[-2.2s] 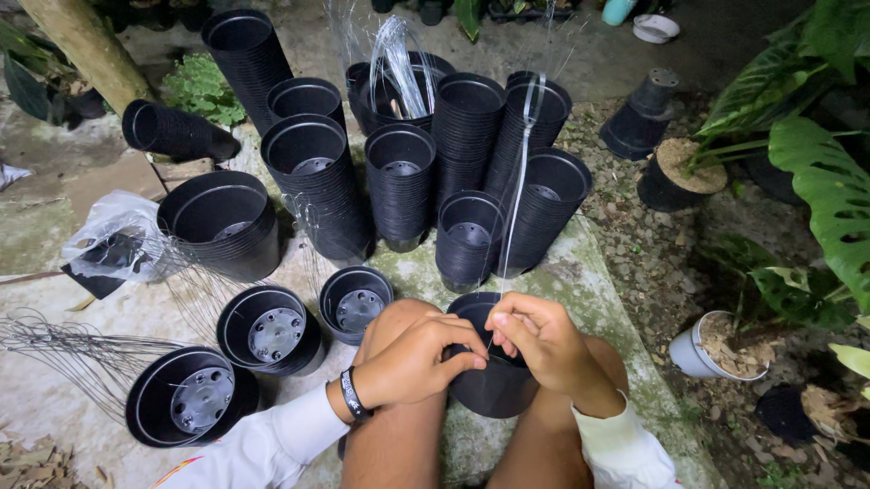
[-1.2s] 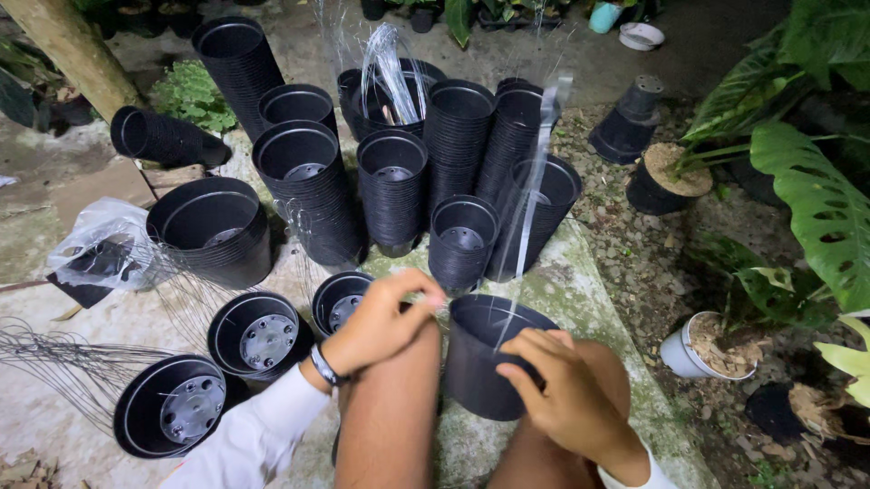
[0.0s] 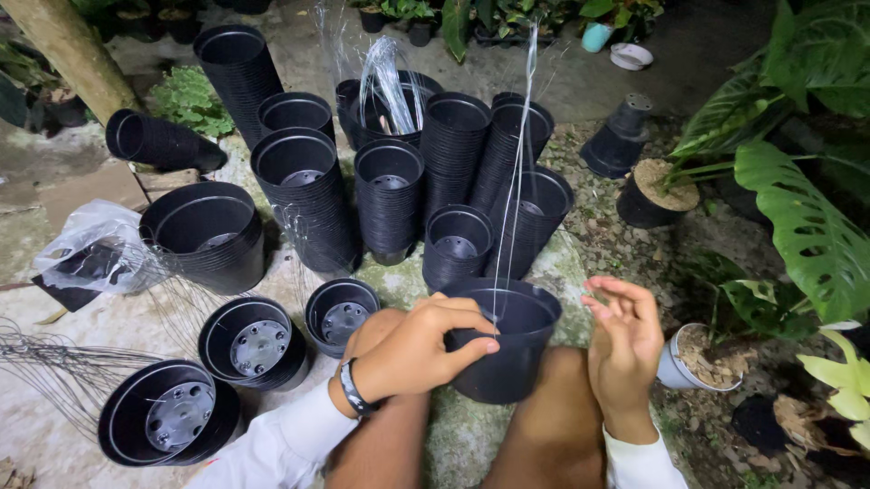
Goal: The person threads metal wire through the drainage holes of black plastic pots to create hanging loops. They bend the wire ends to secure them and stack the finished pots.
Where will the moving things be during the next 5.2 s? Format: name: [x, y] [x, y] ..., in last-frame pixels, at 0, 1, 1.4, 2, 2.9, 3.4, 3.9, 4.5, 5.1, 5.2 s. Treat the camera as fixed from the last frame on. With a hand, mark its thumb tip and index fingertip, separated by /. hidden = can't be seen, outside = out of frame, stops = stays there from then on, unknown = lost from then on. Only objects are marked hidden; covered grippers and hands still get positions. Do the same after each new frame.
black plastic pot: [500, 340] [492, 332] [493, 334] [494, 351] [494, 353] [494, 355] [488, 355] [490, 363] [506, 215] [505, 199]
looped wire hanger: [518, 183] [545, 200] [556, 203] [544, 203] [547, 207] [553, 203] [549, 201] [548, 205] [637, 73] [635, 62]
left hand: [494, 346]/[493, 338] [512, 366]/[509, 358] [520, 363]/[519, 352] [529, 323]/[527, 324] [527, 320]/[523, 322] [531, 325]/[529, 327] [528, 328]/[524, 331] [513, 330]/[505, 325] [527, 259]/[519, 254] [527, 244]/[522, 242]
right hand: [603, 305]/[609, 281] [524, 351]/[528, 343] [527, 353]/[532, 349] [529, 348]/[536, 345] [521, 366]/[524, 364] [538, 362]/[529, 348] [521, 372]/[519, 360] [521, 360]/[523, 361] [557, 244]/[557, 248] [555, 230]/[555, 233]

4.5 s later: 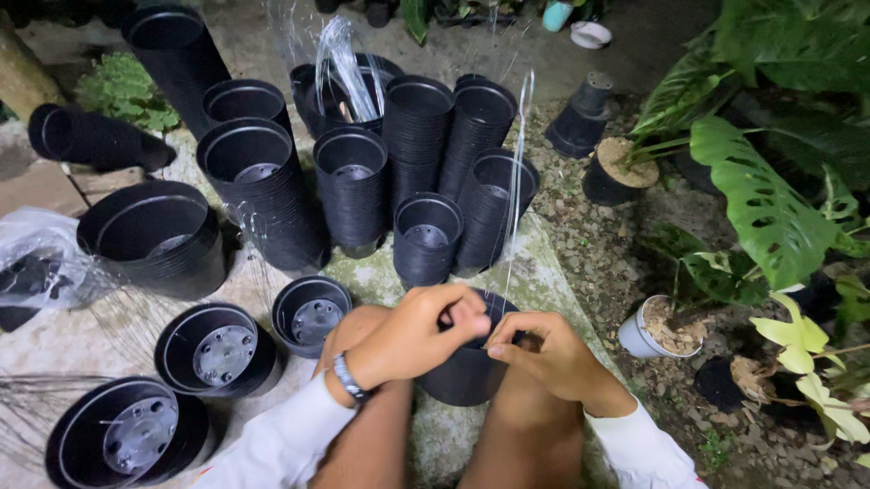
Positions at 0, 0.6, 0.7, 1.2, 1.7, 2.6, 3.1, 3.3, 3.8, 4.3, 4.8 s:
black plastic pot: [464, 359] [473, 208] [471, 193] [454, 189] [446, 191] [454, 247] [457, 253] [457, 252] [456, 260] stops
looped wire hanger: [514, 197] [594, 63] [592, 52] [577, 101] [575, 126] [489, 131] [492, 139] [492, 136] [489, 131] [483, 132] [482, 130]
left hand: [484, 324]/[477, 320] [495, 252]/[488, 248] [495, 237]/[490, 235] [485, 231]/[481, 230] [473, 234]/[469, 237] [429, 219]/[418, 222] [430, 224]/[416, 226] [430, 226]/[417, 228] [428, 230]/[414, 230] stops
right hand: [494, 353]/[497, 353] [525, 235]/[525, 239] [523, 222]/[523, 225] [505, 212]/[511, 202] [486, 218]/[491, 225] [499, 227]/[496, 232] [498, 234]/[515, 241] [498, 228]/[508, 236] [496, 239]/[504, 247] [498, 238]/[509, 242] [495, 235]/[503, 240]

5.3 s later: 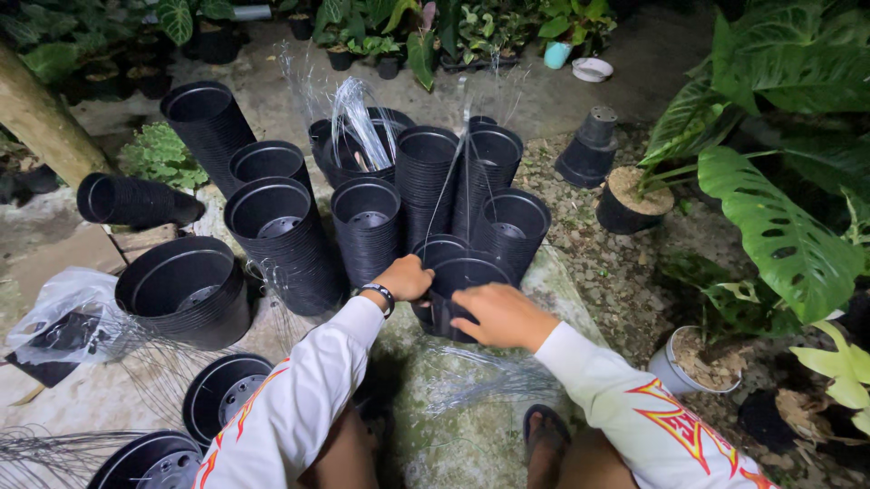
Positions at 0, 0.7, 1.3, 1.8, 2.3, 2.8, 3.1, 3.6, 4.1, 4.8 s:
black plastic pot: [469, 292] [467, 362] [448, 366] [439, 375] [392, 371] [386, 344] [348, 347] [331, 351] [333, 359] [324, 359]
looped wire hanger: [462, 183] [427, 251] [403, 233] [396, 231] [315, 244] [361, 265] [343, 269] [276, 286] [268, 290] [267, 291]
left hand: [432, 271]/[420, 281] [423, 210]/[433, 215] [387, 184]/[400, 201] [380, 183]/[392, 202] [277, 194]/[297, 209] [305, 247]/[289, 222] [263, 280]/[262, 254] [256, 269]/[251, 258] [254, 268]/[250, 258] [248, 270]/[244, 257]
right hand: [457, 324]/[458, 305] [470, 394]/[459, 381] [442, 411]/[454, 398] [434, 414]/[442, 402] [394, 434]/[409, 419] [391, 399]/[392, 393] [353, 398]/[341, 391] [336, 395]/[320, 388] [322, 402]/[334, 395] [312, 410]/[317, 391]

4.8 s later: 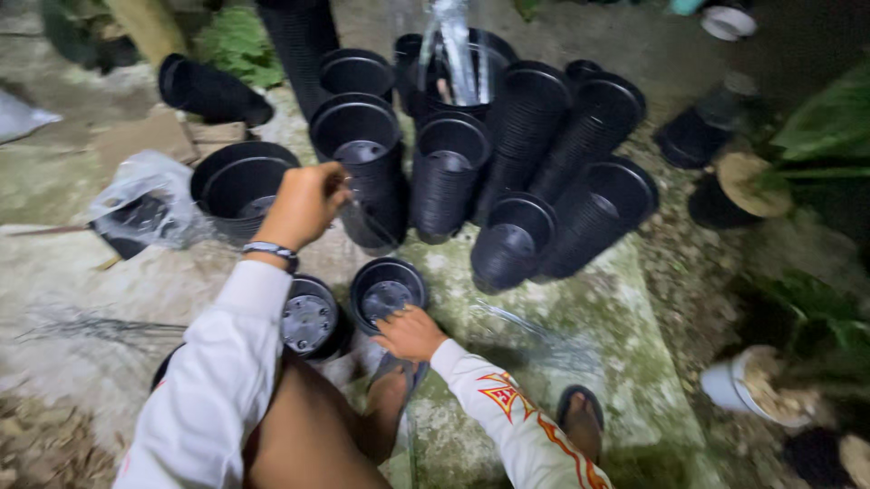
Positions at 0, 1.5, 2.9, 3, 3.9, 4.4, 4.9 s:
black plastic pot: [389, 295] [394, 276] stops
looped wire hanger: hidden hidden [651, 257] [653, 253] [622, 94] [601, 99] [583, 137]
left hand: [346, 192]/[344, 178] [408, 333]/[416, 334] [407, 339]/[410, 339] [407, 335]/[412, 335] [665, 165]/[673, 163] [615, 151]/[617, 155] [581, 132]/[584, 138]
right hand: [373, 341]/[380, 324] [502, 354]/[503, 337] [638, 270]/[635, 263] [647, 259]/[644, 253] [698, 196]/[697, 175] [633, 193]/[638, 174] [623, 207]/[639, 187]

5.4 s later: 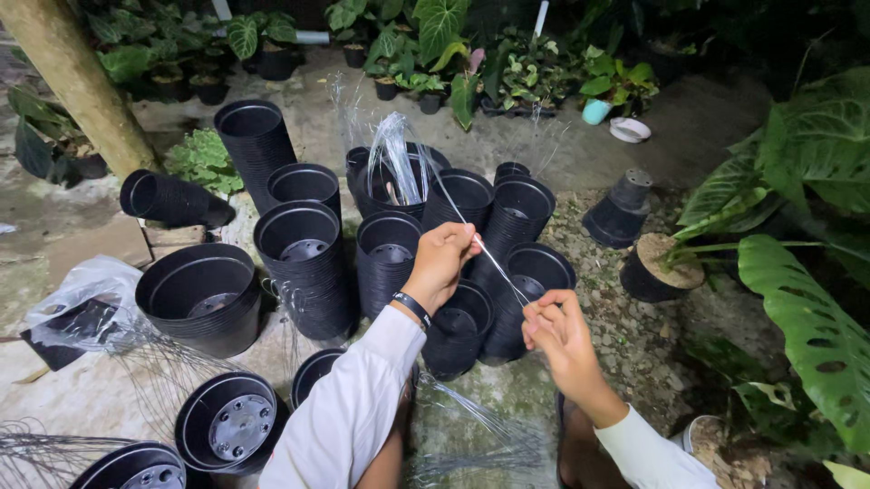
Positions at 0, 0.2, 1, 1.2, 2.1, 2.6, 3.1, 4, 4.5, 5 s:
looped wire hanger: [483, 247] [478, 248] [457, 272] [457, 268] [449, 238] [469, 294] [469, 290] [461, 297] [461, 309] [446, 323]
left hand: [470, 226]/[477, 231] [461, 221]/[465, 226] [413, 217]/[415, 221] [406, 213]/[408, 217] [433, 204]/[432, 206] [545, 314]/[564, 303] [539, 321]/[561, 312] [569, 308]/[571, 301] [560, 325]/[564, 317] [553, 325]/[554, 320]
right hand: [530, 324]/[540, 304] [547, 328]/[549, 309] [552, 363]/[550, 341] [568, 370]/[567, 351] [584, 348]/[576, 334] [565, 328]/[569, 305] [560, 324]/[567, 319] [568, 308]/[572, 306] [567, 327]/[572, 327] [555, 328]/[559, 326]

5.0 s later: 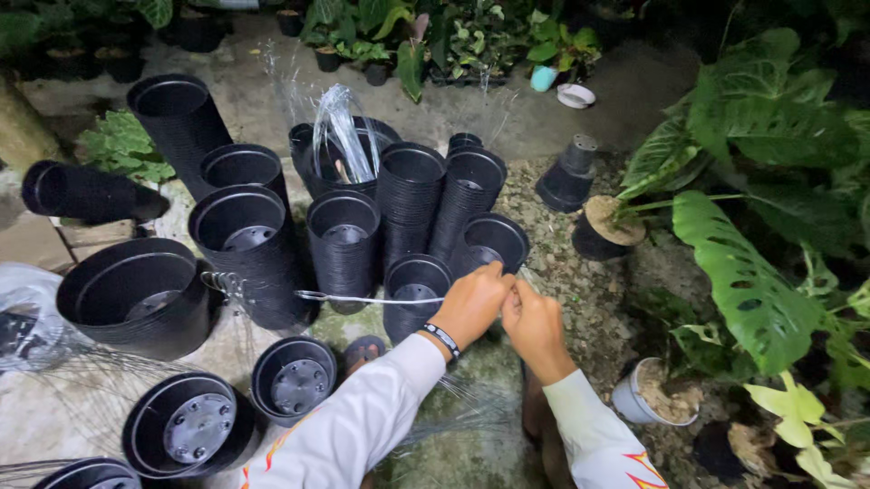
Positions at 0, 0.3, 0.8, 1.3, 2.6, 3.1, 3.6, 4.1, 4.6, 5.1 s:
looped wire hanger: [401, 300] [427, 295] [472, 296] [468, 299] [481, 277] [486, 282] [488, 284] stops
left hand: [505, 291]/[506, 286] [492, 291]/[494, 286] [441, 283]/[443, 267] [464, 274]/[453, 232] [482, 289]/[488, 279] [480, 290]/[490, 274] [472, 291]/[482, 279] [478, 298]/[479, 297] stops
right hand: [507, 293]/[511, 291] [534, 285]/[537, 290] [553, 329]/[555, 340] [531, 352]/[528, 358] [486, 313]/[481, 305] [489, 314]/[484, 308] [494, 313]/[492, 309] [485, 318]/[483, 311] stops

